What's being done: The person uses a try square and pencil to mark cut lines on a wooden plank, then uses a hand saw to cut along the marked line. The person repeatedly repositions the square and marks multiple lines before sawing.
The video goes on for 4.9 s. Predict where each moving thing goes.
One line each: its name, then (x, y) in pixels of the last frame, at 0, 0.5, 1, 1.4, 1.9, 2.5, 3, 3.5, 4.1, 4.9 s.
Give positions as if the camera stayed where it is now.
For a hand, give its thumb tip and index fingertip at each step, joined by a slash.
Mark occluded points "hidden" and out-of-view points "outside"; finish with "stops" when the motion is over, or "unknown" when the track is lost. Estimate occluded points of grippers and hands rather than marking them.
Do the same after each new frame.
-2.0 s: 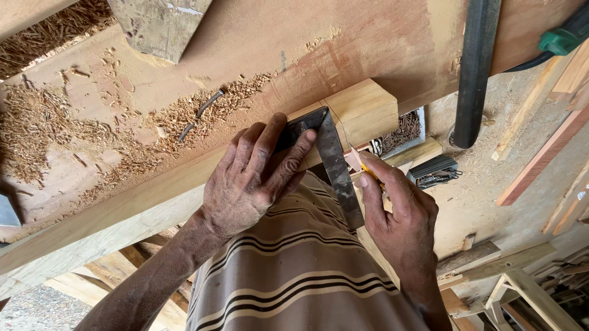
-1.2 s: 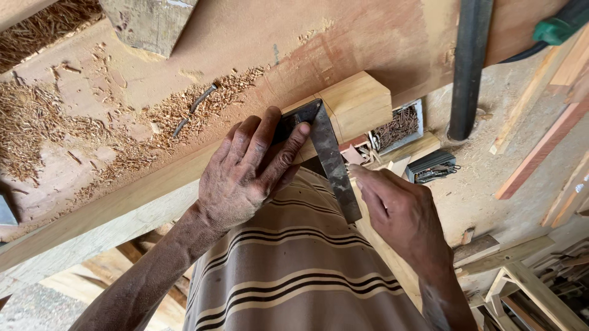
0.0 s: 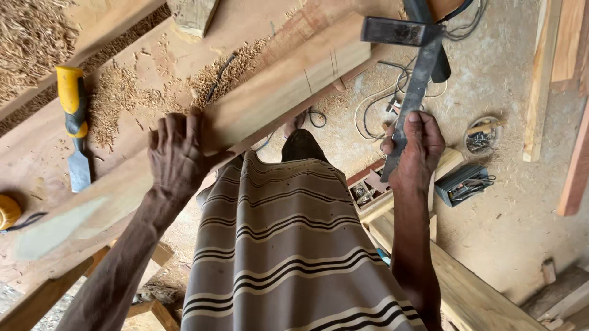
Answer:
metal try square: (421, 75) (326, 66) (284, 81) (285, 85) (289, 87) (296, 85) (313, 72) (311, 73) (306, 62) (285, 66)
yellow pencil: hidden hidden hidden hidden (312, 68) (342, 89) (366, 93) (363, 90) (350, 63) (334, 28)
long wooden plank: (212, 133) (213, 126) (226, 113) (226, 113) (226, 113) (226, 113) (226, 113) (226, 113) (226, 113) (198, 154)
left hand: (230, 156)/(192, 112) (233, 140)/(196, 107) (265, 108)/(262, 58) (266, 110)/(264, 61) (266, 108)/(268, 60) (278, 101)/(272, 53) (290, 92)/(291, 43) (286, 94)/(288, 47) (292, 91)/(291, 43) (262, 98)/(240, 66)
right hand: (415, 115)/(407, 118) (338, 102)/(331, 103) (307, 107)/(304, 103) (328, 109)/(322, 101) (318, 77)/(314, 63) (351, 99)/(343, 89) (373, 103)/(369, 86) (367, 101)/(365, 84) (330, 68)/(319, 48) (338, 62)/(332, 38)

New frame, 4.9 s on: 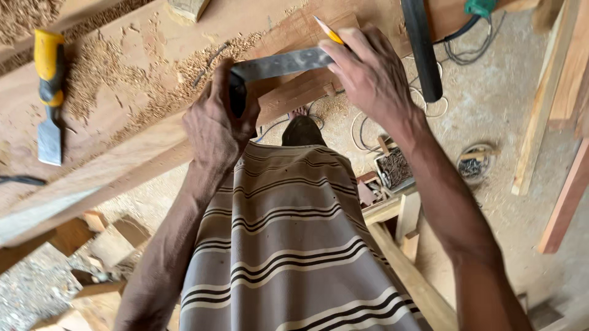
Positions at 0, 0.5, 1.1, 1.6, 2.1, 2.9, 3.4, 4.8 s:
metal try square: (278, 65) (291, 64) (273, 85) (263, 73) (269, 73) (265, 67) (264, 64) (291, 61)
yellow pencil: (332, 34) (324, 32) (311, 44) (302, 34) (307, 33) (306, 27) (305, 28) (360, 46)
long wooden plank: (175, 143) (185, 118) stops
left hand: (250, 95)/(230, 58) (272, 88)/(257, 67) (265, 118)/(255, 100) (237, 99)/(231, 85) (245, 94)/(237, 81) (245, 87)/(234, 72) (243, 87)/(231, 68) (251, 77)/(294, 56)
right hand: (333, 69)/(329, 44) (331, 57)/(324, 41) (322, 62)/(320, 53) (311, 55)/(299, 46) (318, 58)/(314, 44) (315, 51)/(308, 35) (313, 51)/(299, 32) (350, 50)/(341, 35)

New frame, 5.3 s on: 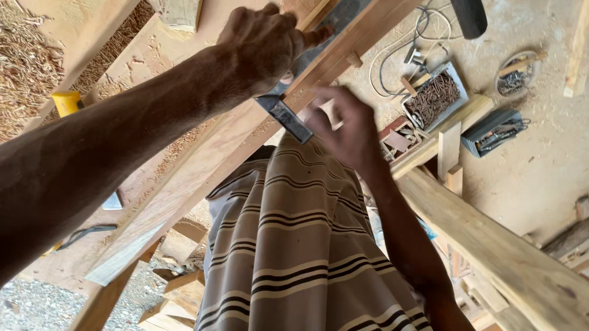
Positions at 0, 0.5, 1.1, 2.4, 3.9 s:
metal try square: (308, 53) (292, 67) (285, 70) (292, 72) (403, 64)
long wooden plank: (235, 129) (235, 129) (235, 129) (235, 129) (229, 141)
left hand: (292, 65)/(325, 31) (277, 82)/(329, 28) (267, 82)/(317, 30) (277, 83)/(325, 33) (256, 161)/(244, 101)
right hand: (312, 109)/(318, 88) (281, 133)/(293, 107) (276, 135)/(289, 110) (320, 87)/(314, 74) (448, 106)/(440, 108)

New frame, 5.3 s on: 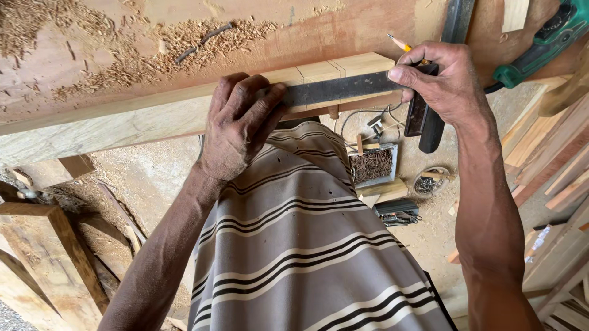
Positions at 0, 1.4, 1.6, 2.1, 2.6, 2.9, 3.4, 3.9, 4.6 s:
metal try square: (354, 86) (352, 87) (352, 87) (351, 87) (350, 85) (357, 85) (353, 88) (336, 92) (364, 88)
yellow pencil: (405, 47) (407, 47) (405, 46) (406, 50) (404, 46) (403, 45) (372, 68) (396, 68) (425, 67)
left hand: (283, 114)/(281, 86) (307, 130)/(316, 97) (298, 117)/(309, 89) (281, 115)/(281, 90) (280, 110)/(289, 85) (298, 127)/(304, 87) (304, 133)/(305, 89) (305, 137)/(305, 92) (298, 135)/(307, 89)
right hand: (391, 73)/(396, 72) (395, 73)/(402, 73) (394, 72)/(401, 72) (391, 73)/(398, 70) (391, 71)/(397, 72) (391, 71)/(397, 67) (382, 70)/(364, 58) (342, 79)/(325, 72) (398, 78)/(402, 74)

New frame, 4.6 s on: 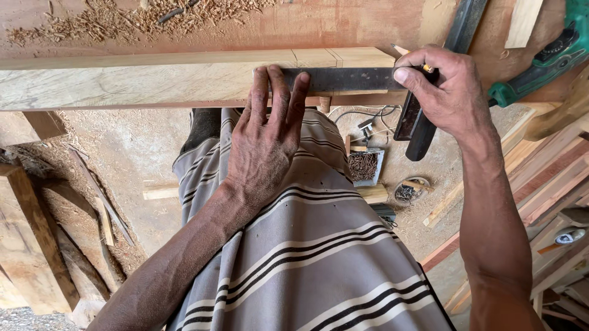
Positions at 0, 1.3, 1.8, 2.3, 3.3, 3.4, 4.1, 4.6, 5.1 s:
metal try square: (359, 79) (333, 77) (322, 64) (363, 19) outside stops
yellow pencil: (425, 66) (348, 66) hidden hidden hidden hidden outside stops
long wooden plank: (189, 81) (189, 81) (189, 81) (189, 81) (189, 81) (189, 81) (129, 62) (154, 71) (135, 65)
left hand: (285, 121)/(298, 71) (291, 121)/(298, 70) (295, 113)/(305, 69) (310, 41)/(302, 9) (116, 0)/(139, 3) outside (144, 86)/(130, 36) (159, 83)/(146, 36) (149, 80)/(141, 9)
right hand: (396, 74)/(400, 70) (344, 69)/(335, 62) (361, 55)/(335, 36) outside (132, 66)/outside (140, 84)/(172, 8) (261, 183)/(299, 173) (305, 158)/(337, 137) (303, 122)/(326, 90)

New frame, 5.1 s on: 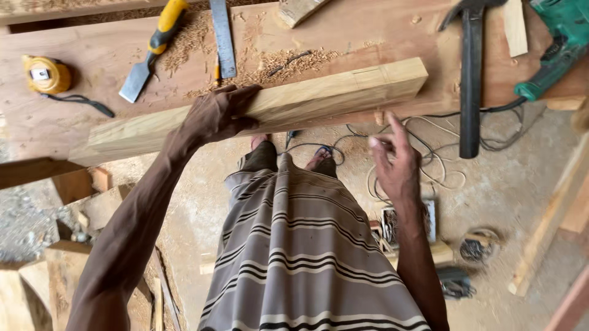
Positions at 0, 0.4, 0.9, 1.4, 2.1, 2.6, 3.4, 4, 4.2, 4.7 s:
metal try square: (221, 28) (221, 28) (220, 6) outside (377, 36) (474, 93) (372, 96) (378, 91) stops
yellow pencil: (217, 71) (217, 71) hidden hidden hidden hidden hidden (420, 131) (410, 129) (394, 111)
long wooden plank: (258, 110) (245, 126) (251, 140) (255, 133) (259, 118) (265, 128) (261, 118) stops
left hand: (258, 126)/(257, 83) (254, 148)/(260, 107) (263, 156)/(270, 133) (260, 144)/(261, 119) (304, 111)/(303, 89) (300, 129)/(297, 95) (358, 127)/(359, 65) (356, 119)/(358, 78) stops
right hand: (372, 141)/(388, 113) (254, 87)/(255, 77) (220, 62)/(215, 42) (203, 24)/(221, 6) (356, 33)/(354, 47) (454, 144)/(439, 156) (377, 126)/(366, 139) (422, 126)/(423, 113) (410, 122)/(414, 109) (394, 108)/(401, 89)

